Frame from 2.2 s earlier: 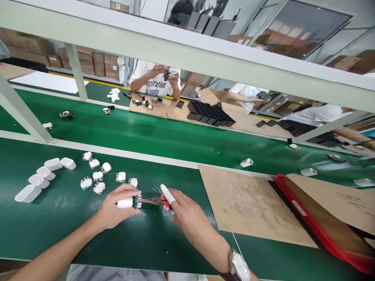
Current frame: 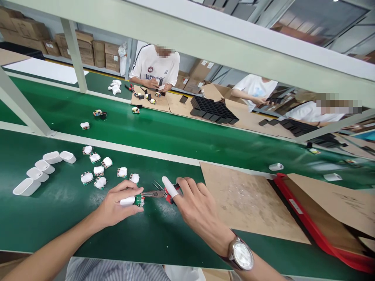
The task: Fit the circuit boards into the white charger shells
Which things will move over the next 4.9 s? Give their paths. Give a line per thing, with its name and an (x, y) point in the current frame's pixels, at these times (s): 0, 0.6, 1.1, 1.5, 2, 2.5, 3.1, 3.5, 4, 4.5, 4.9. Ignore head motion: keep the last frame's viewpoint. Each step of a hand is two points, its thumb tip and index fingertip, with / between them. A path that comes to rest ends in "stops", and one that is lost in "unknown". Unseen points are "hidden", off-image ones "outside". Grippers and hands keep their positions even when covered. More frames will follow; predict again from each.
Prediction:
red-handled pliers: (162, 194) (169, 194) (188, 180) (191, 180) (195, 188) stops
white charger shell: (127, 201) (126, 199) (127, 201) (129, 199) (131, 203) (129, 201) (130, 200) (131, 203) (129, 208) (129, 208) (138, 200)
circuit board with white cap: (139, 200) (140, 197) (140, 199) (142, 198) (144, 203) (142, 200) (145, 200) (156, 207) (156, 213) stops
circuit board with white cap: (85, 125) (85, 125) (85, 125) (85, 125) (85, 125) (85, 125) (85, 125) (85, 125) (155, 139) (127, 157) (127, 157)
left hand: (141, 208)/(145, 189) (141, 203)/(144, 191) (140, 205)/(144, 192) (142, 204)/(146, 192) (144, 211)/(149, 193) (142, 206)/(146, 193) (144, 208)/(143, 192) (144, 207)/(145, 195) (155, 143)/(157, 143) (131, 193)/(141, 174) (140, 211)/(144, 192)
right hand: (181, 191)/(165, 177) (192, 194)/(176, 176) (196, 187)/(196, 178) (189, 182)/(198, 182) (152, 206)/(147, 194) (183, 187)/(184, 175) (150, 214)/(152, 192) (163, 214)/(161, 200) (161, 221)/(154, 207) (164, 220)/(163, 208) (163, 223)/(166, 210)

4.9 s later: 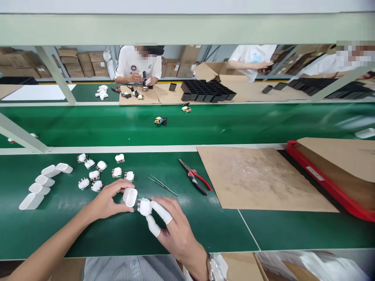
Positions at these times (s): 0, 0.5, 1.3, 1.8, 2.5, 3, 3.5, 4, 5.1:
white charger shell: (130, 197) (127, 198) (128, 198) (131, 199) (123, 201) (116, 199) (137, 169) (150, 130) (167, 132)
circuit board with white cap: (144, 206) (135, 201) (134, 199) (136, 199) hidden hidden hidden hidden hidden
circuit board with white cap: (33, 136) (33, 136) (33, 136) (33, 136) (33, 136) (33, 136) (33, 136) (33, 136) (133, 170)
left hand: (132, 207)/(134, 188) (133, 208)/(134, 190) (134, 205)/(135, 190) (134, 209)/(138, 194) (138, 206)/(137, 189) (136, 204)/(135, 188) (135, 204)/(138, 195) (119, 183)/(123, 177) (100, 156)/(100, 143)
right hand: (154, 214)/(149, 201) (145, 209)/(137, 199) (145, 207)/(136, 203) (144, 207)/(134, 205) (138, 201)/(132, 199) (136, 200)/(132, 198) (150, 170)/(148, 169) (152, 132)/(156, 131) (144, 178)/(141, 166)

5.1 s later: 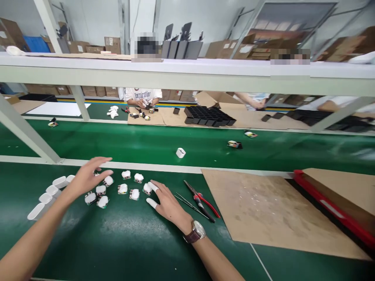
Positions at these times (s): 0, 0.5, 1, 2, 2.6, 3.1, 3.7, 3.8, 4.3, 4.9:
metal tweezers: (192, 207) (192, 207) (192, 207) (192, 207) (192, 207) (192, 207) (187, 194) (186, 192) (173, 186) (172, 187)
white charger shell: (71, 180) (74, 180) (137, 212) (136, 218) stops
circuit board with white cap: (148, 188) (150, 198) (149, 199) (138, 215) (135, 215) (135, 214) hidden hidden hidden hidden
left hand: (113, 171)/(113, 159) (79, 185)/(76, 182) (136, 219)/(143, 213) (143, 226)/(144, 209) (142, 226)/(145, 210) (143, 227)/(144, 214) (138, 223)/(144, 208) stops
right hand: (152, 197)/(149, 184) (158, 205)/(152, 193) (156, 202)/(152, 193) (151, 228)/(144, 214) (149, 227)/(143, 224) (138, 233)/(139, 227) (195, 195)/(192, 194) (189, 193)/(186, 192) (181, 193)/(177, 186) (187, 198)/(176, 187)

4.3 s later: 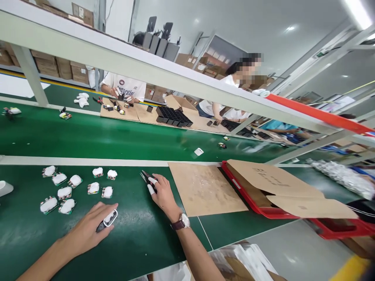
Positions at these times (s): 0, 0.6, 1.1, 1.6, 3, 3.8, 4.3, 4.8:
metal tweezers: (145, 180) (144, 180) (151, 187) stops
white charger shell: (109, 219) (109, 219) (111, 213) (124, 211) (95, 154) stops
white charger shell: (5, 188) (5, 188) (5, 188) (5, 188) outside (106, 215) (109, 217) (109, 218)
circuit board with white cap: (112, 174) (112, 174) (112, 174) (112, 174) (122, 182) (125, 189) (125, 193) (126, 215)
left hand: (110, 225)/(118, 205) (109, 225)/(118, 205) (108, 223)/(114, 219) (113, 208)/(114, 209) (6, 183)/outside (110, 230)/(111, 198) (108, 231)/(117, 204) (110, 223)/(114, 211)
right hand: (151, 185)/(148, 179) (155, 189)/(147, 180) (117, 224)/(110, 212) (118, 226)/(121, 201) (121, 188)/(120, 180) (126, 195)/(124, 184) (128, 197)/(128, 186) (133, 220)/(128, 208)

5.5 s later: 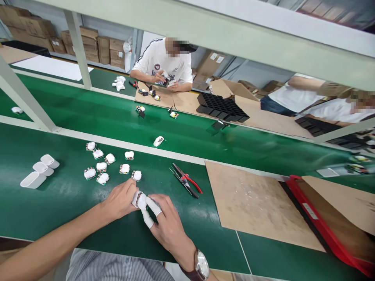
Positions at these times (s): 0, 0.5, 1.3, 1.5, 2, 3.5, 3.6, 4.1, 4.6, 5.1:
white charger shell: (137, 199) (137, 199) (143, 194) (156, 201) (144, 168) (139, 133) stops
white charger shell: (49, 162) (49, 162) (49, 162) (49, 162) (49, 162) (137, 192) (135, 190) (131, 193) (130, 194) (132, 196)
circuit board with white cap: (137, 176) (137, 176) (137, 176) (137, 176) hidden (157, 188) (156, 192) (139, 195) (136, 195) (135, 196)
left hand: (143, 199)/(136, 195) (143, 204)/(138, 198) (139, 200)/(137, 202) (144, 189)/(141, 197) (135, 162)/(129, 165) (141, 195)/(142, 183) (134, 197)/(136, 183) (132, 199)/(138, 182) (131, 199)/(136, 181) (131, 204)/(135, 185)
right hand: (151, 210)/(144, 197) (142, 211)/(139, 200) (147, 206)/(150, 186) (142, 206)/(149, 186) (145, 198)/(151, 176) (154, 195)/(155, 191) (156, 196)/(159, 187) (147, 202)/(140, 193) (147, 200)/(138, 198) (132, 206)/(132, 198)

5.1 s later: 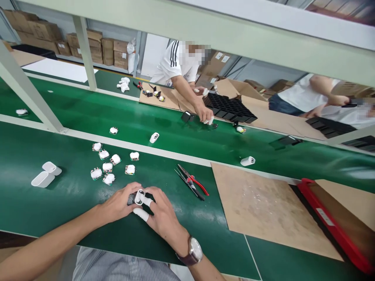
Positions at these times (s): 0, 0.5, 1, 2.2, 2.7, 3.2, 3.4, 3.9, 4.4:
white charger shell: (139, 197) (148, 197) (132, 143) (148, 136) stops
white charger shell: (52, 168) (52, 168) (52, 168) (129, 185) (139, 190) (139, 195) stops
circuit board with white cap: (114, 130) (114, 130) (114, 130) (175, 193) (182, 197) (150, 200) (143, 197) (138, 197) (142, 197)
left hand: (137, 205)/(141, 186) (140, 200)/(143, 204) (129, 145)/(124, 145) (128, 190)/(134, 172) (138, 199)/(142, 177) (138, 200)/(145, 180) (137, 200)/(144, 180) (137, 201)/(145, 181) (137, 205)/(144, 182)
right hand: (138, 207)/(138, 200) (161, 194)/(158, 185) (158, 193)/(154, 181) (166, 195)/(157, 181) (164, 197)/(161, 184) (152, 203)/(147, 192) (156, 202)/(148, 202) (151, 202)/(147, 203) (144, 204)/(139, 194)

